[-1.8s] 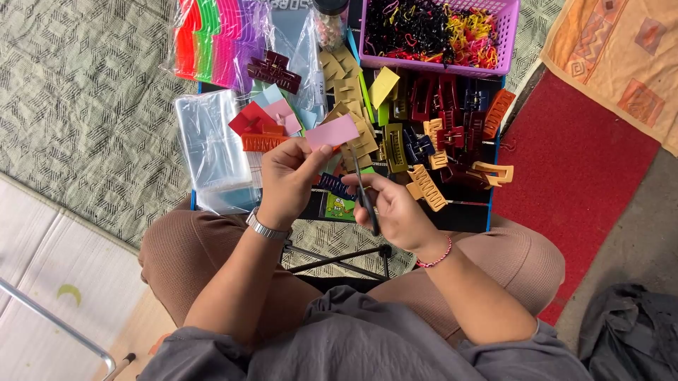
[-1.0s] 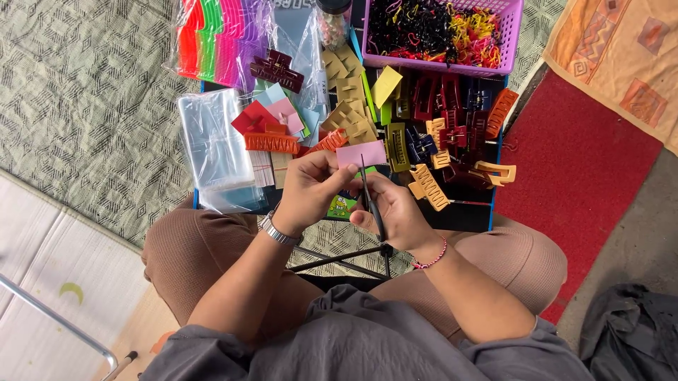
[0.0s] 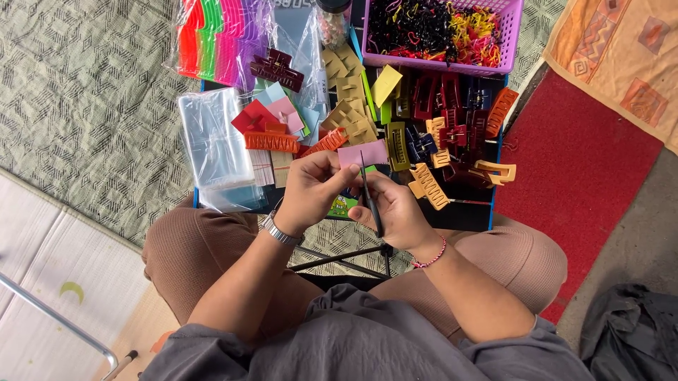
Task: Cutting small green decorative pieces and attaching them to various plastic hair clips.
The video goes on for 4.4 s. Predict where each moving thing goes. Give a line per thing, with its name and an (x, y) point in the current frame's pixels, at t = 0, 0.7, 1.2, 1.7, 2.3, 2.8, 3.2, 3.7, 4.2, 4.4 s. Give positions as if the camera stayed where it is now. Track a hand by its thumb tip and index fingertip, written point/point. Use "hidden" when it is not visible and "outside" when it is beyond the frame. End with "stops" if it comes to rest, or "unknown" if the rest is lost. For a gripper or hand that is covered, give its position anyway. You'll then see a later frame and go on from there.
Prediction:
pink paper card: (362, 155) (363, 155) (363, 154) (355, 151) (359, 154) (359, 155) (359, 155) (359, 154) (333, 143) (343, 153)
black-handled scissors: (368, 194) (367, 191) (367, 191) (369, 197) (368, 196) (366, 193) (366, 193) (367, 197) (393, 179) (386, 179)
left hand: (366, 167)/(357, 177) (365, 167)/(357, 178) (365, 167)/(357, 178) (350, 162)/(340, 174) (361, 169)/(351, 182) (361, 168)/(352, 179) (353, 167)/(343, 177) (362, 165)/(351, 178) (347, 152)/(330, 165) (347, 159)/(324, 161)
right hand: (347, 209)/(348, 187) (342, 209)/(346, 188) (342, 209)/(346, 188) (348, 216)/(346, 188) (347, 214)/(348, 186) (344, 211)/(345, 187) (344, 213)/(345, 188) (347, 226)/(345, 189) (372, 195)/(390, 175) (377, 200)/(395, 176)

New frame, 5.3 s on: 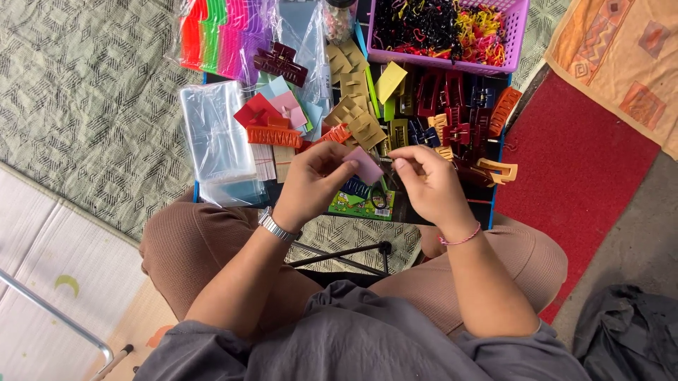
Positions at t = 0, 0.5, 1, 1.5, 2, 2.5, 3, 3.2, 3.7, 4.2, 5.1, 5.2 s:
pink paper card: (363, 166) (375, 167) (374, 168) (371, 168) (376, 171) (379, 165) (380, 164) (381, 164) (366, 183) (355, 137) (282, 110) (285, 110)
left hand: (359, 164)/(358, 158) (366, 174)/(361, 167) (380, 183)/(371, 167) (361, 164)/(357, 161) (372, 177)/(368, 159) (380, 188)/(371, 155) (368, 177)/(370, 171) (367, 177)/(371, 174) (359, 187)/(361, 168) (269, 154)/(269, 128) (275, 153)/(274, 132) (277, 151)/(277, 130)
right hand: (397, 160)/(387, 157) (374, 173)/(380, 176) (368, 178)/(371, 183) (395, 160)/(404, 162) (384, 173)/(385, 169) (386, 168)/(384, 169) (380, 174)/(380, 174) (378, 173)/(380, 174) (384, 174)/(384, 165) (372, 136)/(373, 133) (300, 116)/(296, 102) (303, 116)/(300, 92)

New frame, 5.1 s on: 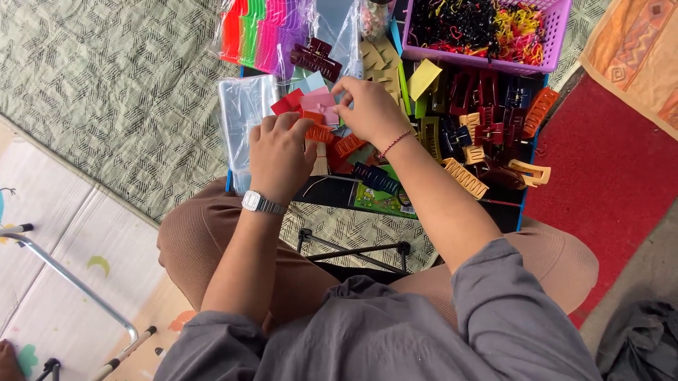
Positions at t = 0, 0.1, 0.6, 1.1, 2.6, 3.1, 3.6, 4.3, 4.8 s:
green paper card: (395, 172) (395, 172) (395, 172) (391, 174) (412, 147) (394, 143) (330, 103) (376, 125) (340, 102)
orange claw hair clip: (347, 145) (347, 145) (347, 145) (347, 145) (347, 145) (347, 145) (352, 137) (479, 82) (479, 77)
left hand: (310, 146)/(311, 125) (312, 144)/(313, 124) (380, 194)/(377, 184) (370, 198)/(378, 176) (374, 191)/(377, 172) (383, 152)/(373, 157) (323, 116)/(320, 125) (363, 134)/(353, 151) (328, 114)/(323, 133)
right hand: (336, 111)/(333, 97) (340, 110)/(338, 87) (441, 173)/(439, 164) (398, 182)/(395, 165) (426, 146)/(425, 145) (420, 146)/(414, 143) (367, 142)/(368, 135) (496, 93)/(495, 85) (441, 108)/(434, 86)

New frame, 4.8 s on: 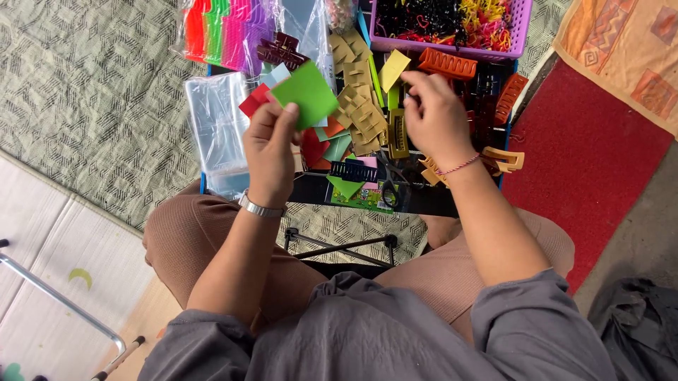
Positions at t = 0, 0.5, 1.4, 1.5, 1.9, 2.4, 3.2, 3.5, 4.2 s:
green paper card: (304, 96) (227, 78) (249, 75) (247, 75) (242, 77) (258, 70) (373, 144) (369, 145) (367, 157)
yellow paper card: (394, 69) (387, 65) (282, 87) (279, 90) (279, 93) (286, 96) stops
left hand: (293, 110)/(290, 129) (214, 103)/(194, 81) (271, 139)/(259, 93) (271, 139)/(259, 94) (271, 136)/(255, 93) (288, 118)/(267, 85) (363, 160)/(363, 125) (359, 158)/(361, 130) (366, 156)/(365, 140)
right hand: (410, 98)/(402, 77) (394, 94)/(393, 83) (303, 96)/(298, 102) (302, 98)/(297, 103) (302, 106)/(297, 96) (307, 109)/(312, 82) (387, 153)/(388, 150) (382, 154)/(379, 133) (375, 159)/(375, 144)

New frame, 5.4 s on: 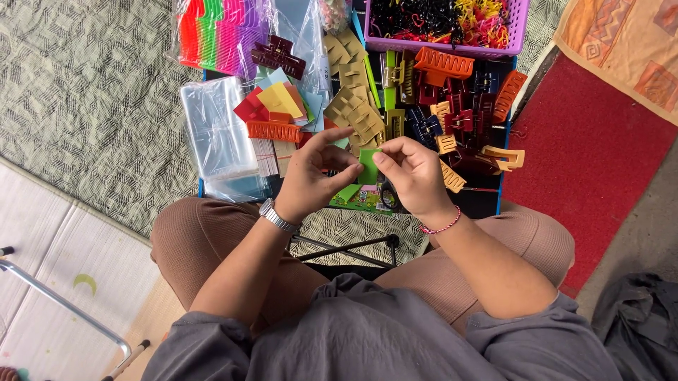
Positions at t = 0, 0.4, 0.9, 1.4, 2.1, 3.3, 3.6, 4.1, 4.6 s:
black-handled scissors: (388, 193) (388, 193) (388, 193) (388, 193) (386, 180) (414, 140) (418, 143) (398, 146) (403, 143)
green paper card: (368, 166) (367, 161) (360, 151) (344, 145) (341, 132) (349, 133) (350, 134) (339, 124) (335, 119)
left hand: (360, 171)/(353, 128) (359, 165)/(337, 114) (351, 157)/(320, 110) (339, 144)/(336, 135) (342, 147)/(325, 135) (334, 140)/(339, 124) (338, 141)/(335, 117) (330, 133)/(327, 128) (336, 133)/(330, 130)
right hand: (375, 152)/(373, 154) (370, 154)/(375, 158) (366, 160)/(370, 163) (381, 151)/(385, 149) (402, 176)/(406, 181) (437, 126)/(418, 144) (433, 138)/(428, 130) (409, 142)/(387, 125) (389, 154)/(386, 126)

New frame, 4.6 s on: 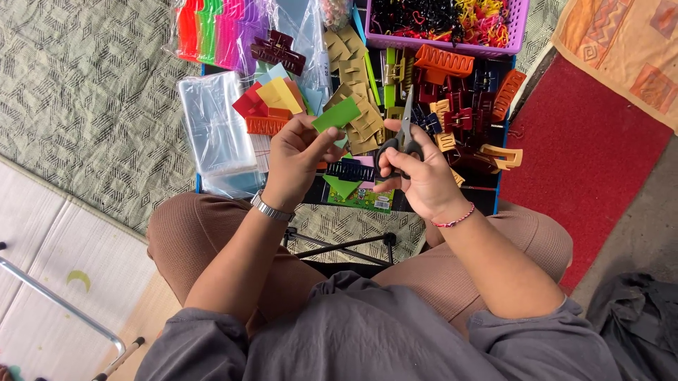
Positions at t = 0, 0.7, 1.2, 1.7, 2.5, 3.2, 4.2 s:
black-handled scissors: (404, 140) (363, 176) (361, 175) (363, 174) (360, 172) (360, 172) (363, 178)
green paper card: (336, 115) (328, 110) (351, 133) stops
left hand: (336, 129)/(330, 126) (328, 127)/(325, 123) (347, 146)/(336, 121) (350, 150)/(334, 114) (350, 151)/(330, 109) stops
right hand: (389, 151)/(387, 123) (353, 199)/(353, 168) (351, 196)/(351, 168) (351, 193)/(351, 168) (351, 194)/(352, 171) (348, 193)/(351, 170) (353, 198)/(353, 174)

